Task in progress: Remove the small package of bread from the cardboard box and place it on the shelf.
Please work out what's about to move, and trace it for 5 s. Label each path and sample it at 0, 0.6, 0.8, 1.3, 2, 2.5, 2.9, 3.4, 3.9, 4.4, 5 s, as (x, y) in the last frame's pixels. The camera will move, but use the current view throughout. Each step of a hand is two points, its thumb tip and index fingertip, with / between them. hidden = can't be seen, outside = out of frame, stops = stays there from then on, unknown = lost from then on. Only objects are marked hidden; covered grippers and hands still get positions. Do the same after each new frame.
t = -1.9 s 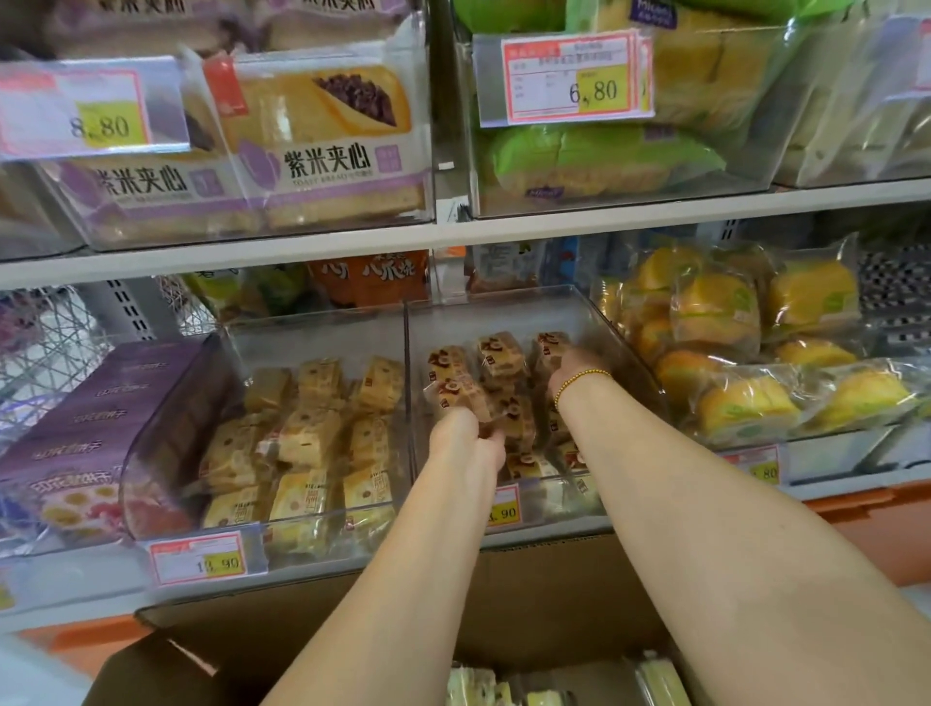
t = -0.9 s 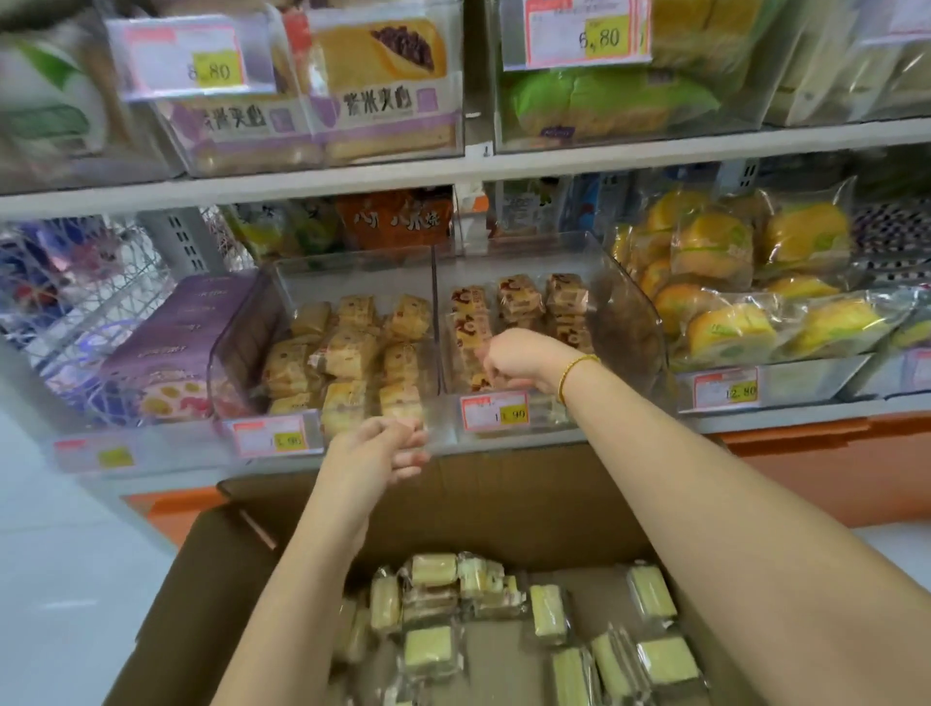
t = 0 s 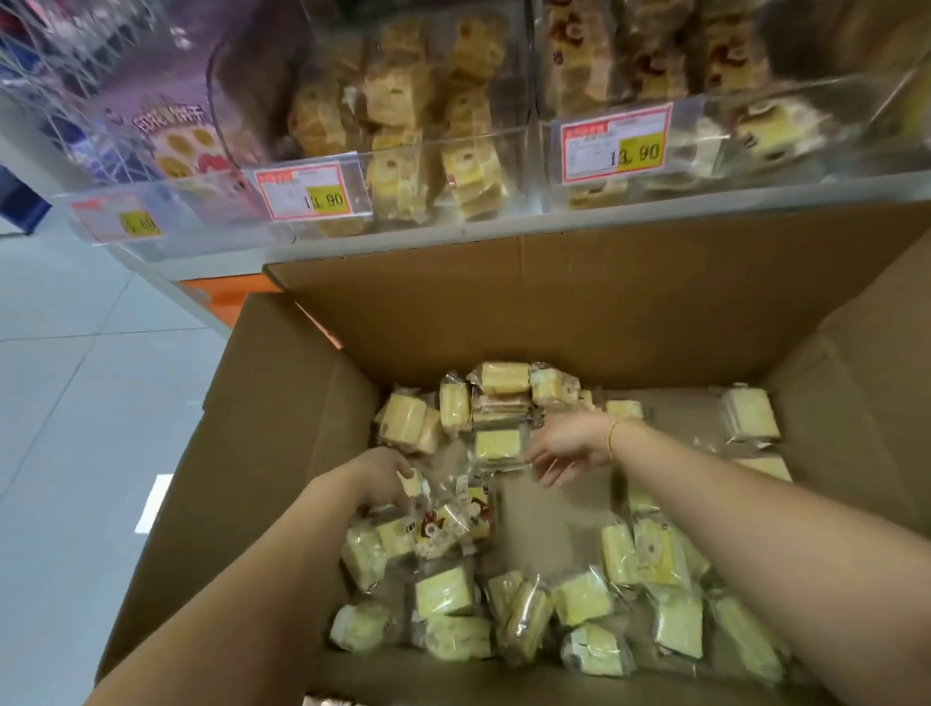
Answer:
small bread pack with brown print: (435, 530) (445, 528) (452, 536) (385, 487) (386, 466) outside outside outside outside stops
small bread pack with brown print: (473, 511) (473, 511) (474, 503) (468, 523) (505, 504) (691, 216) outside (772, 8) (777, 34) (762, 18) hidden
left hand: (411, 516)/(409, 477) (413, 553)/(429, 502) (440, 558)/(441, 510) (377, 502)/(357, 497) (392, 477)/(388, 474) (540, 98)/(558, 122) outside/(675, 24) (701, 45)/(710, 43) (676, 62)/(620, 52) (664, 74)/outside (690, 22)/(648, 89)
right hand: (520, 460)/(528, 464) (475, 499)/(487, 517) (480, 503)/(490, 517) (468, 489)/(441, 492) (530, 518)/(506, 482) (749, 272)/(685, 206) outside/(876, 8) outside (834, 50)/(796, 29) outside (733, 8)/(754, 19)

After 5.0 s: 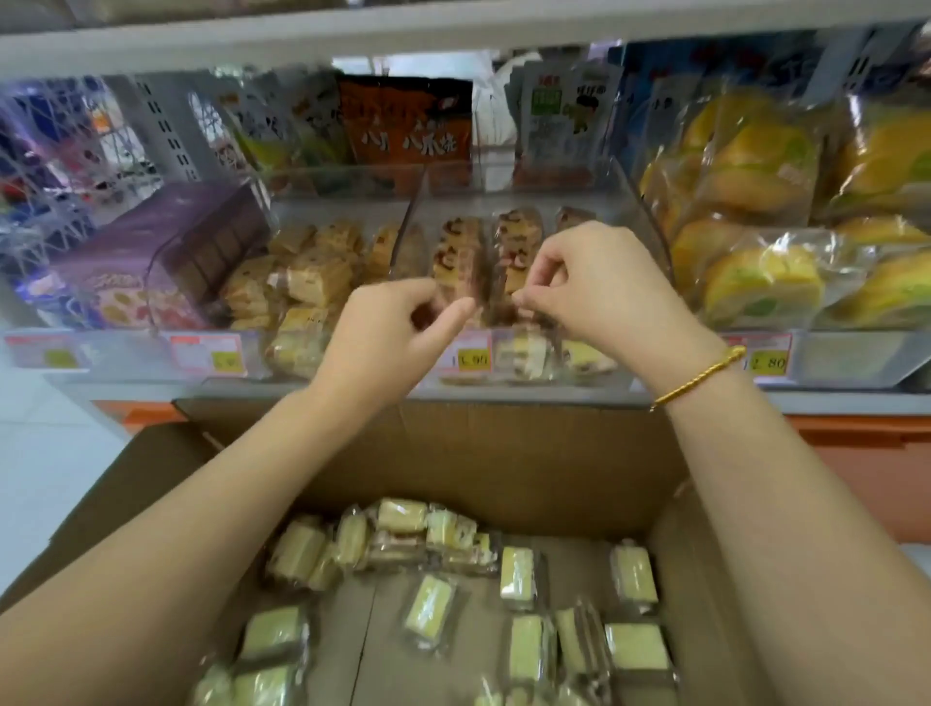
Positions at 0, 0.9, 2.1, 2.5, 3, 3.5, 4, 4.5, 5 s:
small yellow bread pack: (298, 552) (298, 552) (303, 565) (337, 544) (316, 574) (298, 577) (282, 554) (221, 485) (177, 453)
small yellow bread pack: (402, 515) (402, 515) (402, 515) (402, 515) (402, 515) (357, 636) (333, 610) (332, 515) (282, 489)
small yellow bread pack: (451, 530) (451, 530) (432, 586) stops
left hand: (470, 300)/(449, 334) (241, 635)/(243, 600) (288, 568)/(324, 560) (324, 544)/(355, 544) (303, 570)/(317, 570) (286, 581)/(299, 575) (273, 559)/(283, 553) (199, 491)/(236, 481) (122, 454)/(184, 438)
right hand: (508, 290)/(521, 299) (416, 636)/(415, 621) (459, 561)/(445, 556) (543, 552)/(528, 553) (453, 575)/(427, 555) (358, 625)/(390, 616) (329, 625)/(363, 606) (330, 557)/(358, 510) (287, 523)/(325, 456)

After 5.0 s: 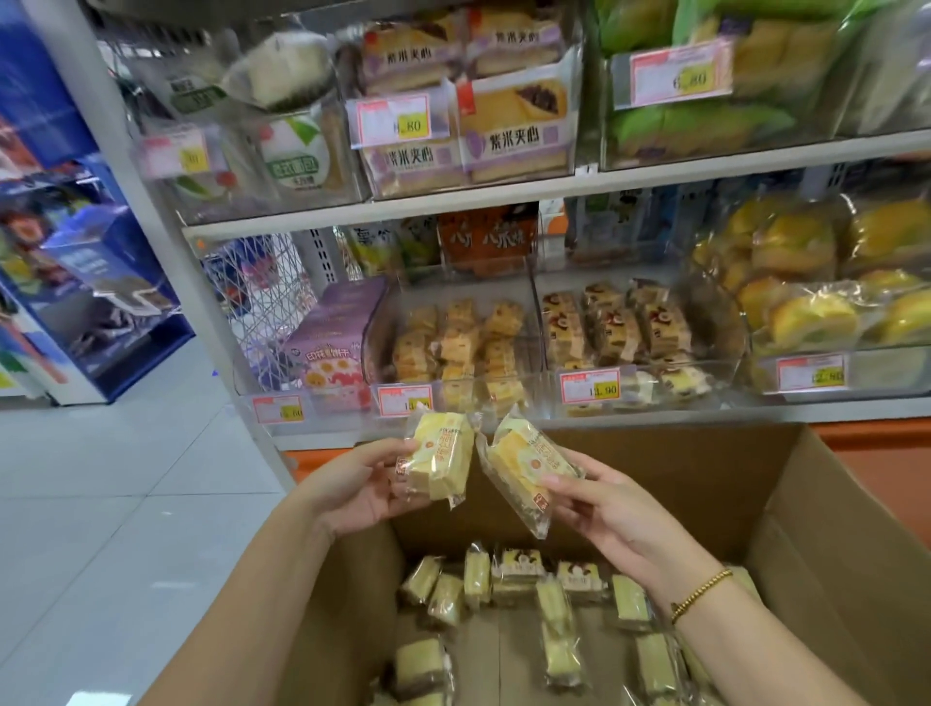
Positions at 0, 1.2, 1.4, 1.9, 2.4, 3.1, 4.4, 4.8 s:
small yellow bread pack: (441, 454) (397, 371) (395, 376) (386, 370) (406, 350) (401, 365) (403, 369) (409, 375)
small yellow bread pack: (527, 469) (491, 313) (491, 348) (490, 341) (497, 338) stops
left hand: (420, 451)/(431, 448) (383, 365)/(378, 368) (382, 368)/(381, 376) (371, 361)/(376, 369) (388, 345)/(392, 360) (370, 384)/(379, 369) (402, 384)/(393, 357) (403, 379)/(393, 355)
right hand: (542, 486)/(537, 451) (497, 309)/(517, 313) (514, 347)/(513, 355) (505, 344)/(502, 345) (398, 356)/(406, 323) (402, 370)/(392, 343) (405, 339)/(426, 352) (397, 355)/(423, 359)

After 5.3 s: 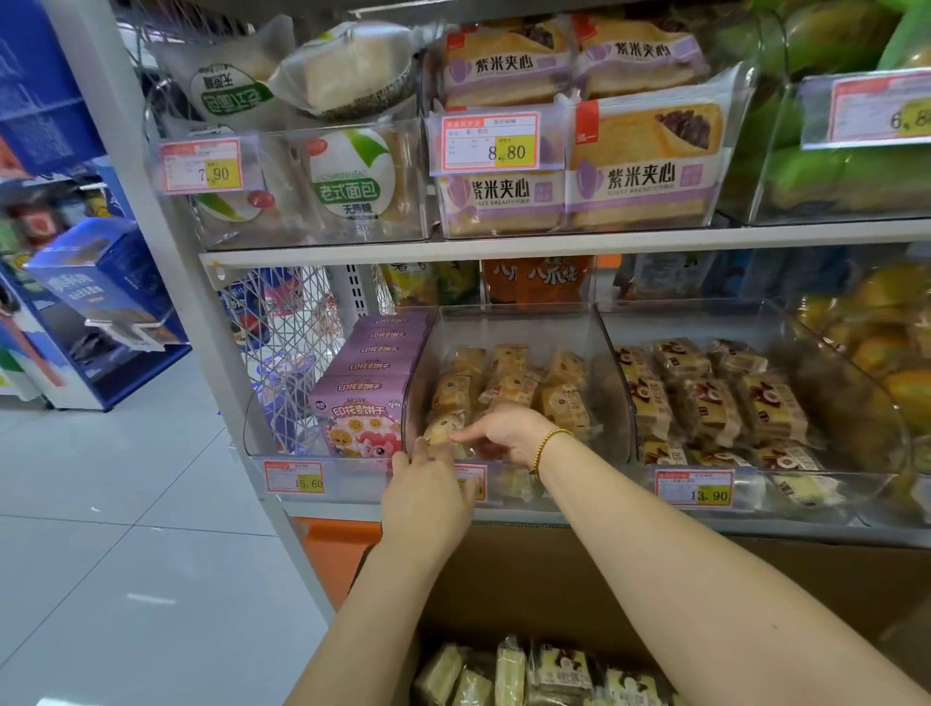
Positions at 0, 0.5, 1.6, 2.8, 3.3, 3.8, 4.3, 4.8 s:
small bread pack with brown print: (561, 668) (561, 668) (561, 668) (577, 670) (580, 702) outside (725, 628) (745, 449)
small bread pack with brown print: (631, 687) (631, 687) (631, 687) (630, 687) (610, 682) outside (852, 647) (900, 468)
left hand: (474, 469)/(448, 433) (464, 465)/(450, 441) (454, 486)/(445, 460) (559, 696)/(548, 648) outside/(537, 692) outside (733, 645)/(720, 640) (707, 424)/(688, 432)
right hand: (438, 441)/(460, 435) (447, 443)/(476, 407) (486, 441)/(488, 441) (640, 681)/(657, 696) (606, 697)/(633, 701) (729, 699)/outside outside/(842, 641) outside/(905, 457)

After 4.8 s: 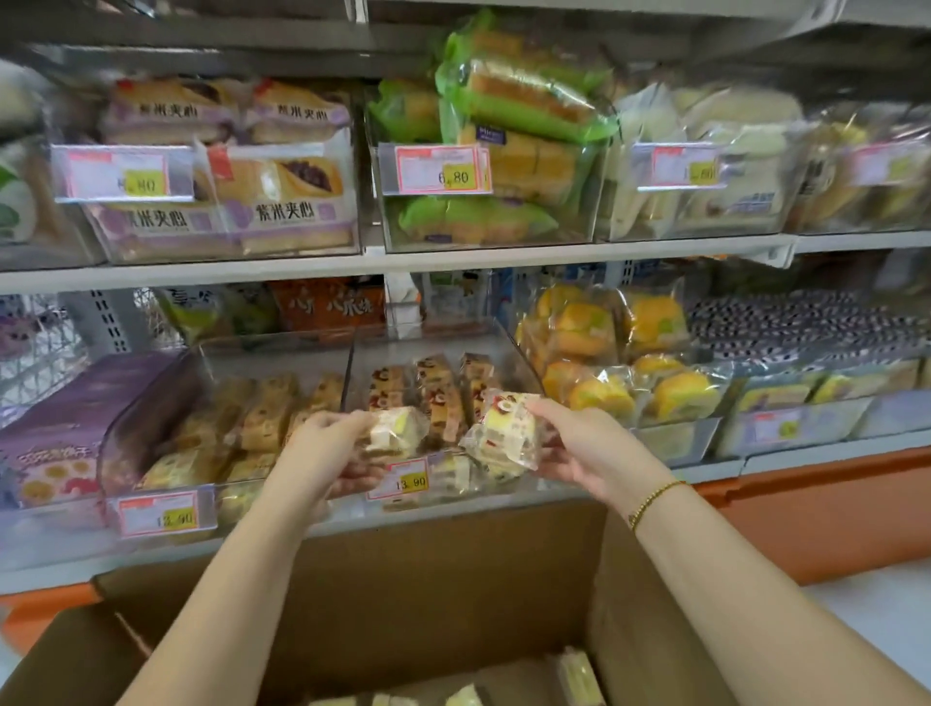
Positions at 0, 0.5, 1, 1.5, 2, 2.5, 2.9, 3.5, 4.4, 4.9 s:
small bread pack with brown print: (393, 432) (403, 425) (401, 429) (386, 433) (392, 429) (392, 412) (383, 435) stops
small bread pack with brown print: (506, 431) (466, 427) (451, 432) (451, 428) (446, 428) (439, 420) (442, 429) stops
small yellow bread pack: outside outside outside outside outside outside outside outside outside (464, 659)
left hand: (374, 416)/(368, 426) (383, 409)/(369, 413) (398, 426)/(380, 408) (391, 446)/(390, 420) (375, 445)/(387, 434) (387, 447)/(408, 414) (337, 576)/(337, 590) outside outside (340, 697)/(384, 705)
right hand: (524, 404)/(519, 423) (470, 399)/(473, 416) (432, 416)/(461, 406) (448, 448)/(449, 423) (451, 440)/(445, 435) (446, 435)/(415, 431) (412, 538)/(453, 547) outside outside (475, 644)/(461, 647)

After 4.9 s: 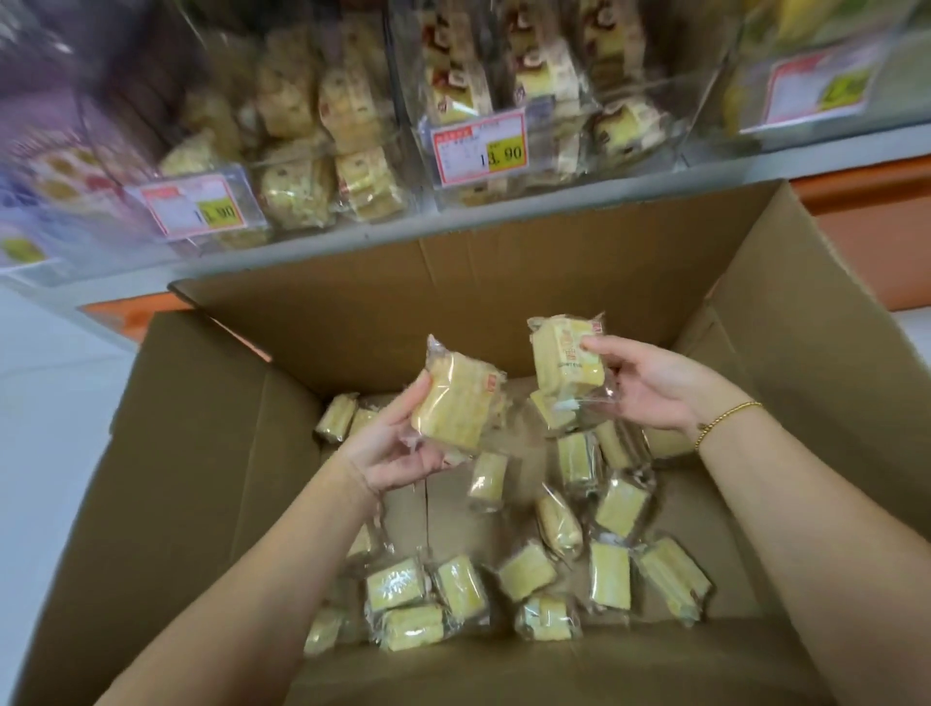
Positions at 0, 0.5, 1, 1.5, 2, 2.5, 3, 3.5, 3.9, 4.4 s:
small yellow bread pack: (458, 400) (408, 366) (359, 420) (271, 359) (274, 293) (282, 315) (255, 276) (58, 71) (234, 84) (240, 124)
small yellow bread pack: (567, 358) (557, 324) (496, 452) (466, 377) (514, 224) (495, 268) (483, 263) (298, 49) (328, 7) outside
left hand: (443, 384)/(486, 393) (441, 347)/(449, 359) (385, 465)/(399, 406) (323, 400)/(323, 315) (307, 338)/(321, 268) (275, 276)/(321, 255) (263, 284)/(296, 235) (83, 77)/(94, 44) (242, 55)/(206, 34) (247, 105)/(258, 104)
right hand: (582, 345)/(562, 349) (581, 312)/(532, 311) (519, 456)/(473, 410) (479, 378)/(461, 354) (533, 232)/(511, 213) (505, 274)/(479, 253) (494, 277)/(474, 254) (306, 66)/(333, 33) (330, 29)/(357, 8) (396, 13)/outside

